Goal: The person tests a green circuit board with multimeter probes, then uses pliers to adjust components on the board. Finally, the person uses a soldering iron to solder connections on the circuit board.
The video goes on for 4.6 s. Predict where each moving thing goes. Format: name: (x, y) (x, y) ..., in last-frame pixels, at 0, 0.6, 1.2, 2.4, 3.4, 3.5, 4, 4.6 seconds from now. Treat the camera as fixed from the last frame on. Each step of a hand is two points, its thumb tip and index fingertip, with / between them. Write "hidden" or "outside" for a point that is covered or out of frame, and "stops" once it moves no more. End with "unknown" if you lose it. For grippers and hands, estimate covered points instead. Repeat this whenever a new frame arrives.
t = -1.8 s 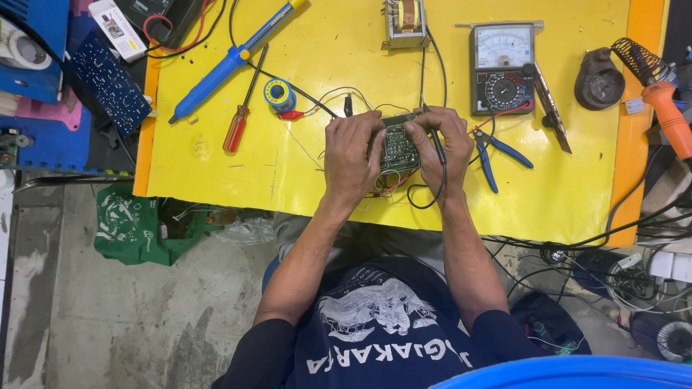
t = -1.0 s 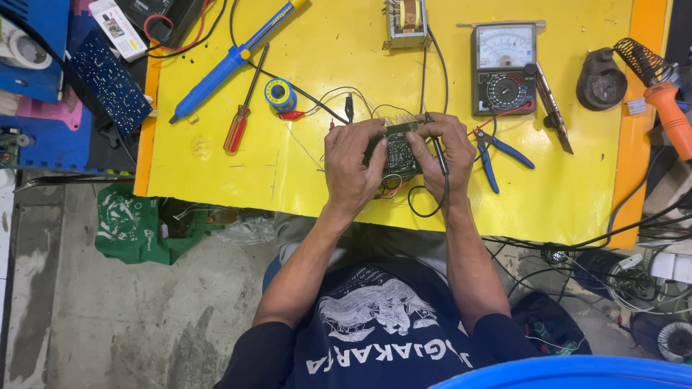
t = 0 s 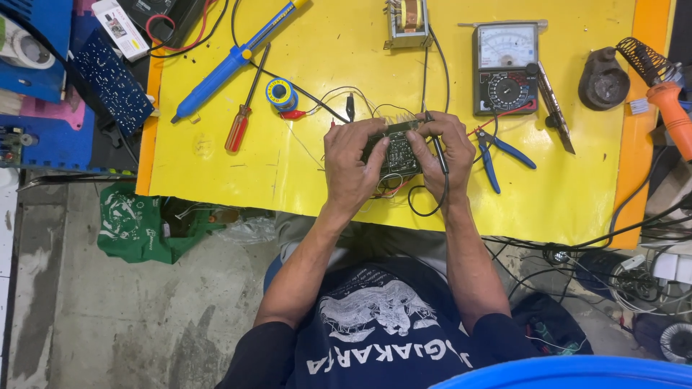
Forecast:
blue-handled pliers: (495, 152) (495, 152) (495, 152) (495, 152) (495, 152) (495, 152) (499, 153) (428, 168)
black multimeter probe: (439, 151) (438, 150) (438, 150) (438, 150) (453, 119) stops
left hand: (386, 139)/(387, 129) (371, 141)/(386, 129) (372, 141)/(386, 130) (389, 143)/(388, 138) (393, 136)/(389, 133) (393, 137)/(389, 133) stops
right hand: (410, 131)/(419, 135) (411, 131)/(419, 135) (411, 131)/(419, 135) (410, 131)/(419, 135) (491, 176)/(516, 148) (492, 176)/(518, 151) (490, 177)/(521, 154) (427, 184)/(439, 155)

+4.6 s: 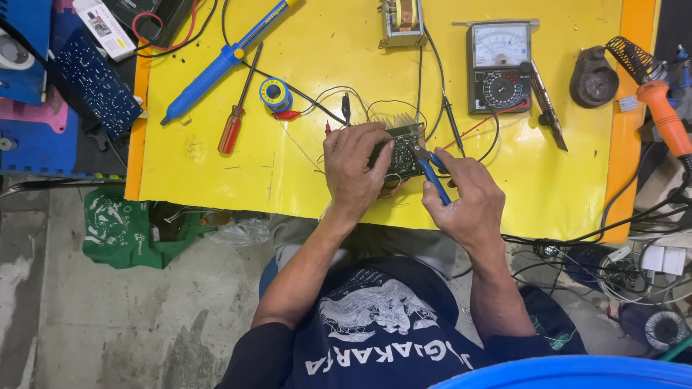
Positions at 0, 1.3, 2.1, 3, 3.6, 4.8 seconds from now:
blue-handled pliers: (431, 170) (422, 161) (423, 159) (422, 158) (453, 129) (433, 154)
left hand: (394, 142)/(390, 139) (393, 143)/(389, 138) (392, 141)/(390, 137) (392, 141)/(389, 138) (389, 133)/(387, 131) (345, 131)/(366, 112)
right hand: (427, 184)/(437, 155) (416, 174)/(428, 142) (417, 170)/(425, 143) (416, 170)/(423, 144) (453, 142)/(447, 133) (419, 154)/(424, 149)

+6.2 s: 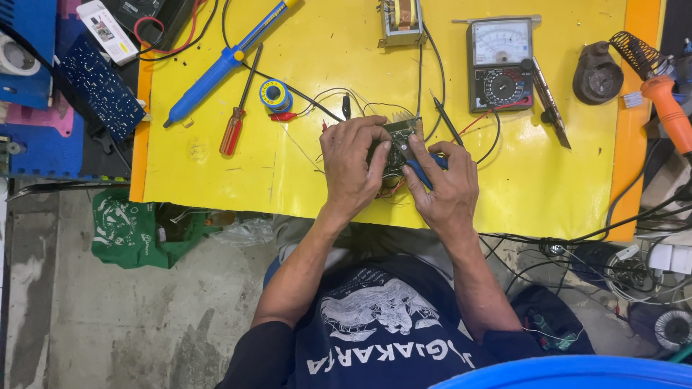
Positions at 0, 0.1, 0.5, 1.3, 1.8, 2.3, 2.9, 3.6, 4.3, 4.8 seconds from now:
blue-handled pliers: (421, 163) (419, 163) (420, 163) (419, 162) (418, 163) (418, 161) (417, 153) (418, 155) (412, 166) (404, 167)

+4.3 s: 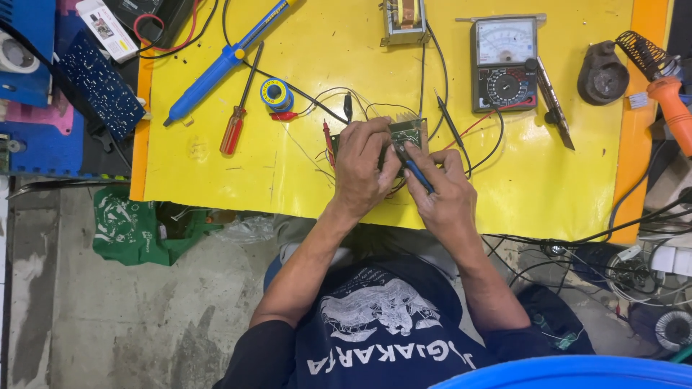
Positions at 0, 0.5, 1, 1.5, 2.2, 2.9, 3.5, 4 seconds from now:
blue-handled pliers: (414, 168) (406, 169) (528, 160) (509, 153) (506, 158) stops
left hand: (390, 144)/(390, 145) (389, 140)/(390, 141) (396, 137)/(392, 134) (390, 135)/(386, 112) (351, 148)/(338, 117) (368, 169)/(352, 144) (431, 261)/(427, 218) (417, 269)/(408, 220)
right hand: (410, 171)/(408, 149) (404, 170)/(408, 147) (514, 159)/(543, 140) (502, 151)/(523, 135) (412, 147)/(422, 116) (411, 143)/(421, 114) (413, 140)/(423, 117) (416, 140)/(429, 121)

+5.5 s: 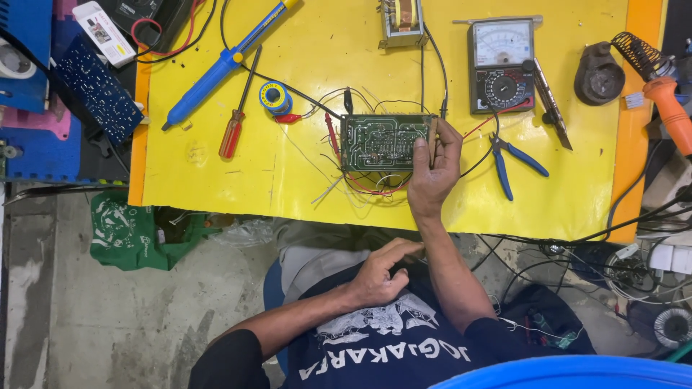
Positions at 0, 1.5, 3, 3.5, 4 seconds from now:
left hand: (407, 268)/(424, 246) (399, 197)/(404, 186) (394, 136)/(395, 130) stops
right hand: (421, 140)/(436, 123) (435, 146)/(437, 123) (438, 147)/(435, 125) stops

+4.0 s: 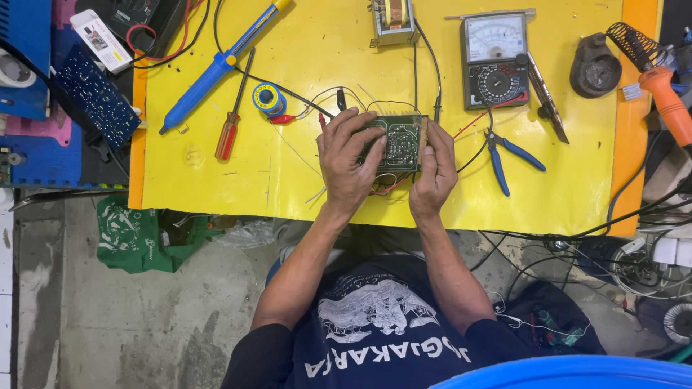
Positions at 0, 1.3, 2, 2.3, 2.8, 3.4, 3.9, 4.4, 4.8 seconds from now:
left hand: (384, 137)/(384, 133) (383, 132)/(383, 129) (389, 141)/(389, 140) (388, 139)/(392, 138) (391, 138)/(394, 140) (390, 136)/(394, 138) (391, 129)/(394, 131) (390, 127)/(393, 127) (385, 128)/(387, 115)
right hand: (431, 148)/(427, 126) (430, 146)/(426, 123) (431, 153)/(428, 128) (432, 154)/(429, 129) (433, 155)/(429, 130) (432, 154)/(430, 129) (444, 152)/(442, 124) (460, 157)/(457, 133) (460, 151)/(457, 129)

